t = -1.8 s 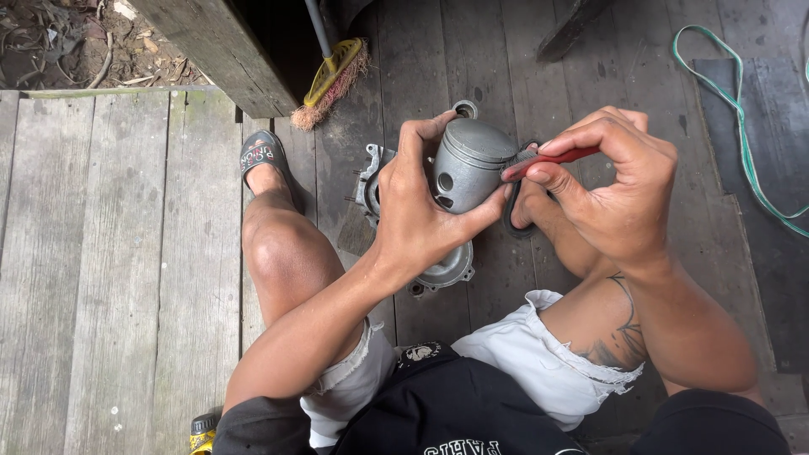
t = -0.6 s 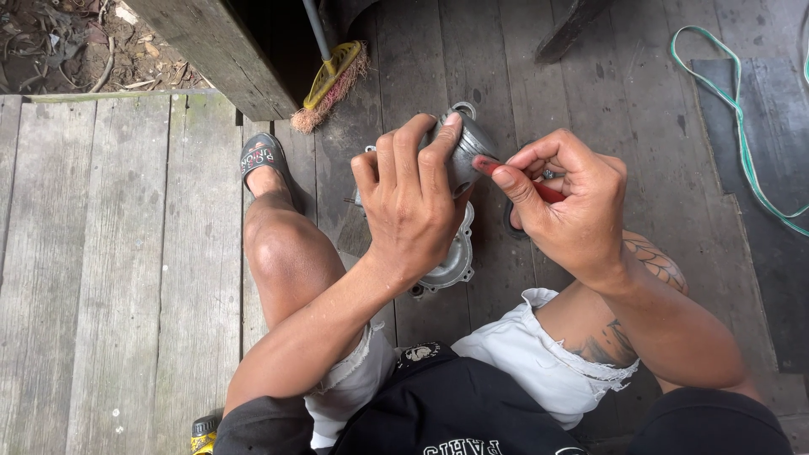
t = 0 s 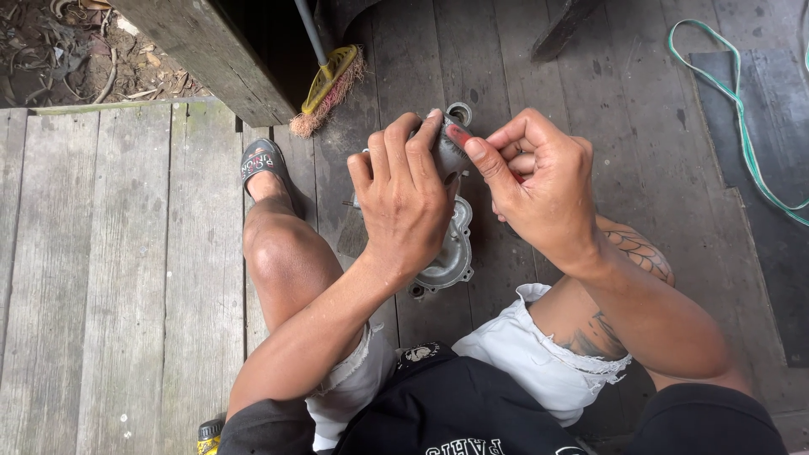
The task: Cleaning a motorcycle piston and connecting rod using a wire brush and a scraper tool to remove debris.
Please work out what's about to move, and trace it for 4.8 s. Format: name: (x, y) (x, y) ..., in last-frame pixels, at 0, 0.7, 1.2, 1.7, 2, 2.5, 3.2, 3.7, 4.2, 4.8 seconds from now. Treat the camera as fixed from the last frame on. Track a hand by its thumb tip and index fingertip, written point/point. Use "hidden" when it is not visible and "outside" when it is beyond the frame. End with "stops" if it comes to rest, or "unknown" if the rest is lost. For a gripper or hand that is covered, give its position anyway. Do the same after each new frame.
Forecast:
gray metal piston: (450, 149) (444, 144) (426, 141) (423, 143) (433, 154) (441, 165) (447, 153) (451, 174) stops
small red-handled wire brush: (487, 157) (471, 136) (481, 151) (519, 148) (541, 140) (534, 150) (499, 159) (496, 166) (506, 184) (508, 169)
left hand: (442, 161)/(429, 109) (429, 154)/(411, 92) (455, 158)/(369, 87) (451, 155)/(359, 76) (430, 160)/(421, 92) (455, 179)/(437, 101) (462, 184)/(413, 91) (479, 198)/(455, 139) (478, 191)/(463, 136) (479, 191)/(465, 136)
right hand: (471, 150)/(495, 157) (455, 131)/(480, 140) (458, 145)/(483, 149) (498, 145)/(520, 147) (515, 140)/(540, 135) (504, 154)/(533, 145) (474, 157)/(496, 156) (470, 173)/(481, 163) (477, 186)/(482, 183) (479, 173)/(487, 170)

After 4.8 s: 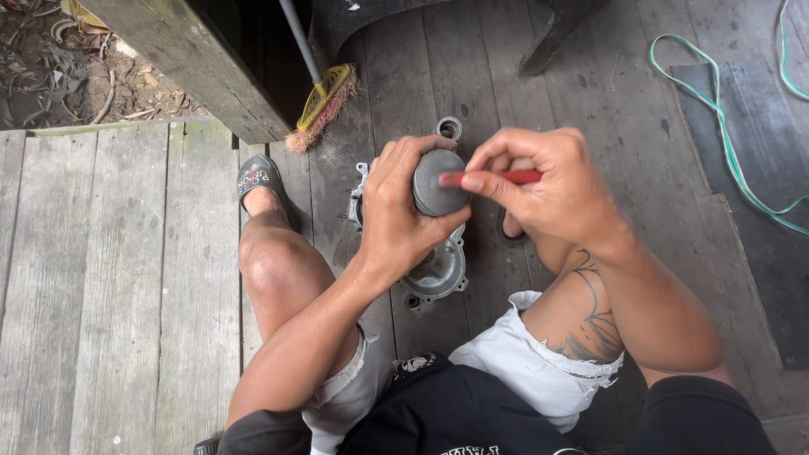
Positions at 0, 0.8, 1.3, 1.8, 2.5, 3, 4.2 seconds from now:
small red-handled wire brush: (492, 178) (490, 186) (499, 166) (490, 202) (494, 181) (491, 215) (494, 191)
right hand: (465, 183)/(473, 180) (463, 187)/(473, 184) (472, 168)/(480, 165) (464, 207)/(471, 203) (468, 179)/(475, 179) (462, 221)/(470, 217) (470, 196)/(479, 192)

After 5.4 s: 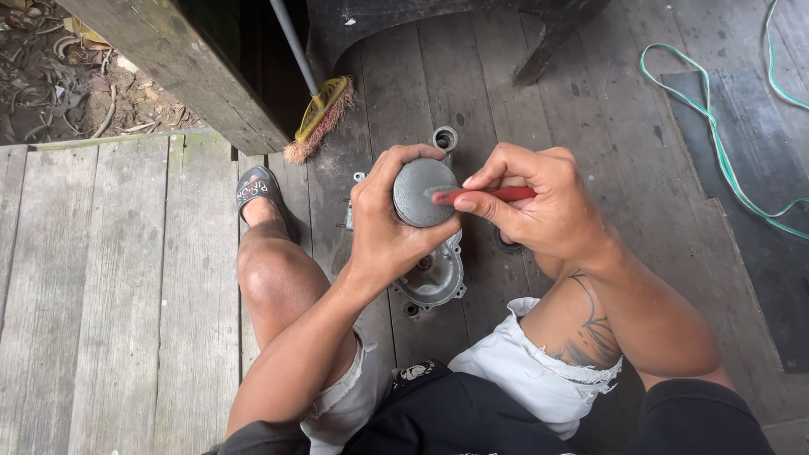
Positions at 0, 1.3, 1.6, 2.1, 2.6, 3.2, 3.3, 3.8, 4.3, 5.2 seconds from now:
gray metal piston: (425, 193) (428, 193) (424, 193) (421, 191) (432, 191) (443, 198) (440, 196) (426, 194) (429, 193) (434, 198)
small red-handled wire brush: (485, 195) (491, 164) (482, 185) (472, 212) (460, 220) (484, 171) (485, 172) (489, 188) (469, 221) (490, 174)
right hand: (462, 198)/(474, 194) (470, 160)/(485, 159) (458, 184)/(471, 182) (447, 211)/(459, 209) (437, 222)/(449, 216) (462, 170)/(473, 172) (462, 168)/(474, 170) (464, 191)/(478, 192) (446, 223)/(459, 218) (471, 171)/(481, 172)

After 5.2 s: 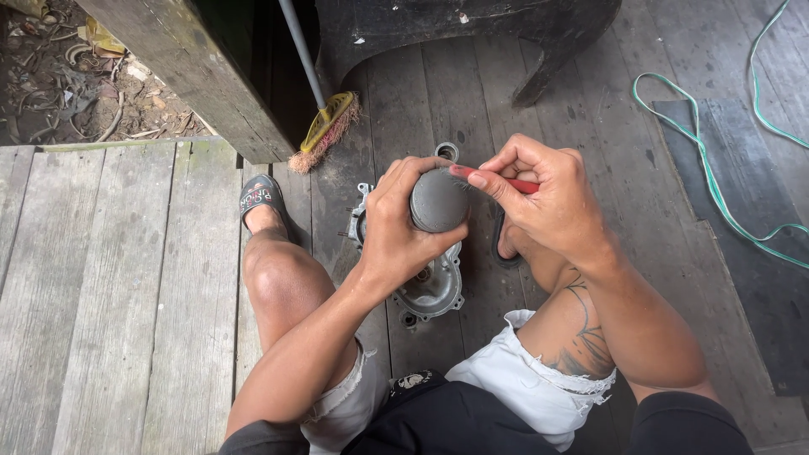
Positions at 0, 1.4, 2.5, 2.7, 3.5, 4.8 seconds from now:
small red-handled wire brush: (494, 179) (482, 202) (482, 201) (480, 199) stops
right hand: (476, 176)/(486, 177) (461, 204)/(468, 201) (461, 203)/(470, 203) (462, 203)/(471, 203) (462, 197)/(472, 199) (461, 193)/(471, 195)

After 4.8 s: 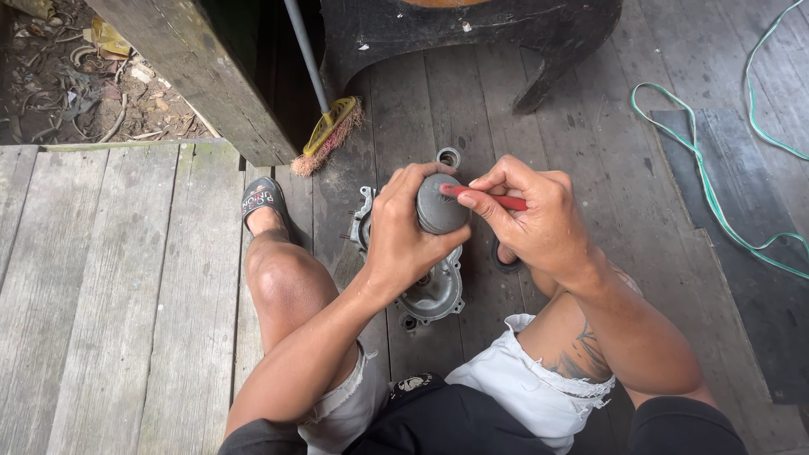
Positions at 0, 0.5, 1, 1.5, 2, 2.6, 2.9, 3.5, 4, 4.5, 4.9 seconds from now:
gray metal piston: (442, 203) (447, 208) (433, 199) (427, 197) (429, 196) (439, 202) (444, 205) (443, 207) (435, 201) stops
left hand: (464, 222)/(450, 176) (468, 228)/(455, 179) (456, 215)/(441, 171) (450, 213)/(435, 170) (455, 212)/(438, 170) (463, 220)/(447, 174) (467, 221)/(451, 176) (465, 223)/(450, 175) (461, 215)/(445, 169) stops
right hand: (464, 197)/(474, 198) (466, 192)/(475, 196) (462, 201)/(474, 202) (463, 210)/(471, 209) (466, 202)/(476, 203) (465, 193)/(475, 193) (468, 188)/(477, 191) (469, 186)/(479, 188) (467, 196)/(477, 197) (469, 200)/(479, 199) (464, 214)/(476, 211)

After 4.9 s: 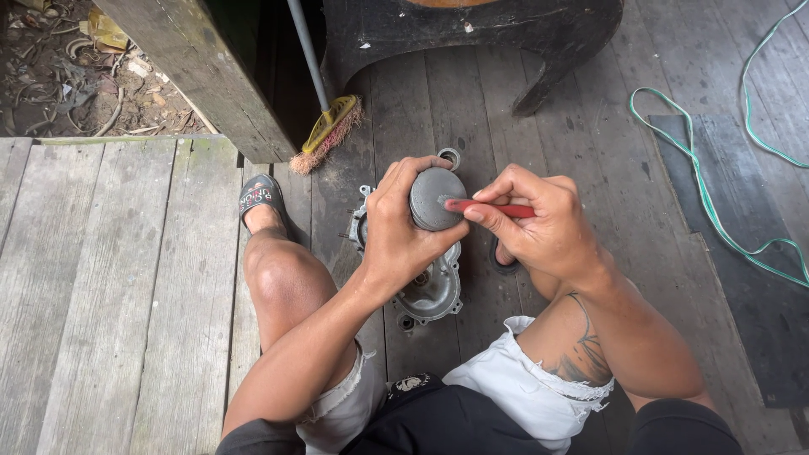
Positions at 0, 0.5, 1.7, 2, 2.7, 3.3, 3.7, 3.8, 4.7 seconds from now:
small red-handled wire brush: (490, 209) (497, 196) (504, 194) (504, 197) (504, 196) (519, 188) (503, 196) (493, 211) (517, 197)
right hand: (468, 213)/(480, 209) (475, 201)/(484, 200) (486, 194)/(496, 195) (483, 197)/(492, 198) (482, 199)/(491, 197) (497, 184)/(507, 183) (482, 200)/(491, 198) (474, 216)/(486, 213) (496, 201)/(506, 197)

